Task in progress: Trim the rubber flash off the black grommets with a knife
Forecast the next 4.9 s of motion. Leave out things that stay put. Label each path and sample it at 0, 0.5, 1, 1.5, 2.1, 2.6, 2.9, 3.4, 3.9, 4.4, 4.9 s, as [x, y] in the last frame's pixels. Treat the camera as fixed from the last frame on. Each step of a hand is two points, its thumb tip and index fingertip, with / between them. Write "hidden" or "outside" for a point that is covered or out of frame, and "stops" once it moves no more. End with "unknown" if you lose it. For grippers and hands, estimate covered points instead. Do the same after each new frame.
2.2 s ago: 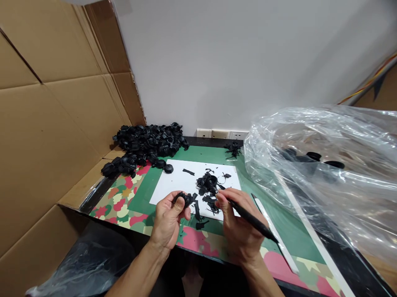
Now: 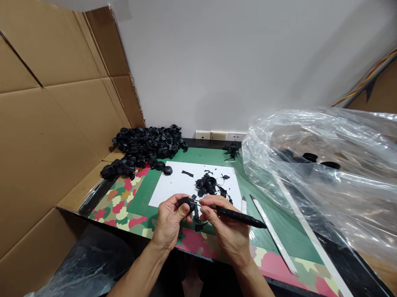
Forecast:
black-handled trimming knife: [234, 215] [225, 240] [254, 213] [234, 220] [244, 227] [243, 217] [232, 221] [241, 229] [238, 213] [219, 237] [242, 222]
black rubber grommet: [186, 205] [186, 205] [185, 205] [186, 207] [184, 208] [182, 206] [184, 207] [183, 209] [181, 207] [182, 207] [178, 208]
left hand: [191, 203]/[190, 200] [195, 205]/[190, 204] [191, 204]/[189, 200] [191, 206]/[189, 203] [191, 204]/[187, 205] [187, 203]/[185, 203] [190, 205]/[186, 204] [191, 206]/[186, 208] [188, 205]/[184, 205] [189, 205]/[185, 207] [183, 204]/[181, 207]
right hand: [204, 207]/[202, 206] [199, 214]/[192, 214] [220, 199]/[219, 198] [201, 209]/[200, 210] [216, 202]/[212, 201] [210, 207]/[208, 203] [200, 211]/[197, 210] [215, 205]/[210, 203] [207, 206]/[204, 203] [195, 217]/[188, 213] [214, 205]/[211, 203]

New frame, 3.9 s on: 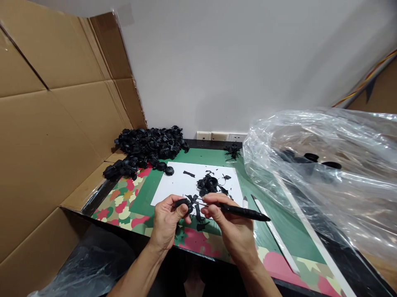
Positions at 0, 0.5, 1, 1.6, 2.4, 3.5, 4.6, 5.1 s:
black-handled trimming knife: [239, 211] [220, 234] [244, 220] [230, 211] [231, 215] [248, 222] [221, 231] [242, 228]
left hand: [190, 203]/[186, 204] [191, 204]/[187, 206] [185, 202]/[183, 206] [183, 207]/[184, 194] [188, 203]/[190, 200] [184, 202]/[183, 201] [186, 203]/[183, 205] [185, 204]/[183, 204]
right hand: [209, 205]/[205, 202] [197, 216]/[191, 212] [216, 204]/[213, 201] [205, 205]/[203, 202] [203, 208]/[200, 205] [217, 203]/[214, 200] [193, 212]/[188, 211] [213, 202]/[208, 200]

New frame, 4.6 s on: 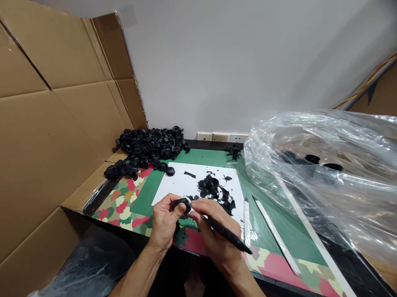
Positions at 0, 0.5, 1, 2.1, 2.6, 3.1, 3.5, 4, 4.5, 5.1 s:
black-handled trimming knife: [224, 232] [244, 229] [228, 205] [214, 199] [210, 202] [209, 199] [235, 191] [220, 201] [221, 201] [256, 197]
black rubber grommet: [182, 205] [182, 207] [179, 204] [179, 199] [186, 205] [189, 203] [188, 204] [196, 200] [197, 200] [193, 203]
left hand: [188, 203]/[184, 206] [187, 204]/[185, 205] [179, 200]/[181, 200] [175, 193]/[182, 197] [197, 212]/[189, 196] [195, 209]/[187, 195] [198, 210]/[186, 198] [196, 202]/[194, 191] [197, 205]/[192, 194] [194, 206]/[192, 198]
right hand: [195, 213]/[190, 211] [215, 203]/[210, 201] [206, 200]/[199, 203] [201, 206]/[198, 208] [195, 204]/[196, 203] [194, 202]/[194, 204] [220, 193]/[214, 193] [201, 200]/[203, 203] [204, 198]/[205, 205] [244, 194]/[228, 196]

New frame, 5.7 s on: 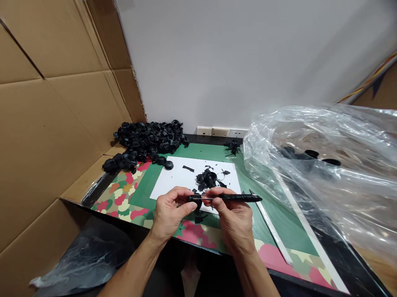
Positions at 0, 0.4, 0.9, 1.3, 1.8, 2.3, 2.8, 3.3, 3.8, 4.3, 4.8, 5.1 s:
black-handled trimming knife: [233, 198] [233, 198] [235, 214] [252, 192] [219, 192] [211, 194] [209, 192] [208, 190] [220, 190] [221, 190] [257, 203] [230, 203]
black rubber grommet: [195, 200] [197, 202] [197, 204] [194, 202] [190, 200] [190, 198] [189, 197] [186, 194] [182, 191] [184, 192] [188, 197] [188, 197]
left hand: [196, 204]/[194, 195] [198, 205]/[196, 196] [199, 209]/[196, 202] [196, 207]/[192, 197] [194, 206]/[190, 194] [191, 205]/[186, 192] [190, 203]/[185, 190] [186, 197]/[183, 187] [179, 192]/[183, 187] [182, 192]/[184, 186] [186, 195]/[189, 190] [186, 196]/[190, 191]
right hand: [213, 196]/[213, 193] [213, 196]/[213, 194] [214, 198]/[213, 199] [229, 188]/[227, 189] [207, 194]/[204, 195] [199, 194]/[199, 202] [198, 193]/[199, 201] [196, 192]/[194, 197] [206, 189]/[202, 198] [206, 190]/[204, 192] [233, 195]/[223, 200] [205, 199]/[202, 196]

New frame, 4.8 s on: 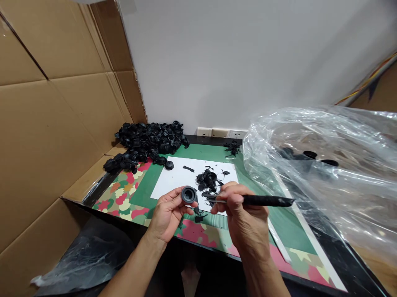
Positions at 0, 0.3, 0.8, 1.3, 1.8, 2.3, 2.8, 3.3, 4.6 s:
black-handled trimming knife: [256, 200] [229, 201] [226, 205] [225, 204] [248, 208] [232, 194] [230, 196] [237, 194] [245, 197]
right hand: [233, 193]/[222, 198] [205, 197]/[202, 195] [201, 200]/[200, 198] [201, 202]/[200, 199] [214, 195]/[214, 195] [211, 190]/[208, 190] [210, 192]/[207, 191] [215, 191]/[215, 192] [222, 193]/[219, 196]

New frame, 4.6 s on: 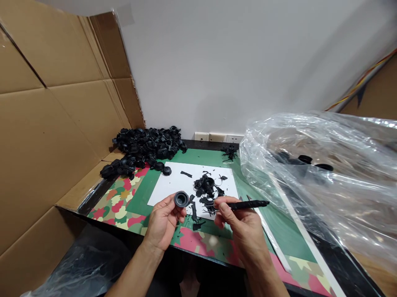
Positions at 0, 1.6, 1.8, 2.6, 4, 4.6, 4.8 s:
black-handled trimming knife: [242, 205] hidden [364, 146] [225, 187] [215, 191] [207, 192] [203, 183]
black rubber grommet: [181, 199] hidden hidden [318, 158] stops
black rubber grommet: hidden [156, 163] [158, 171] [199, 177] [179, 188] [187, 191] [189, 188]
left hand: [180, 197]/[183, 196] [158, 163]/[157, 159] [164, 168]/[166, 167] [196, 181]/[198, 179] [182, 186]/[177, 191] [196, 194]/[190, 200] [193, 186]/[190, 197]

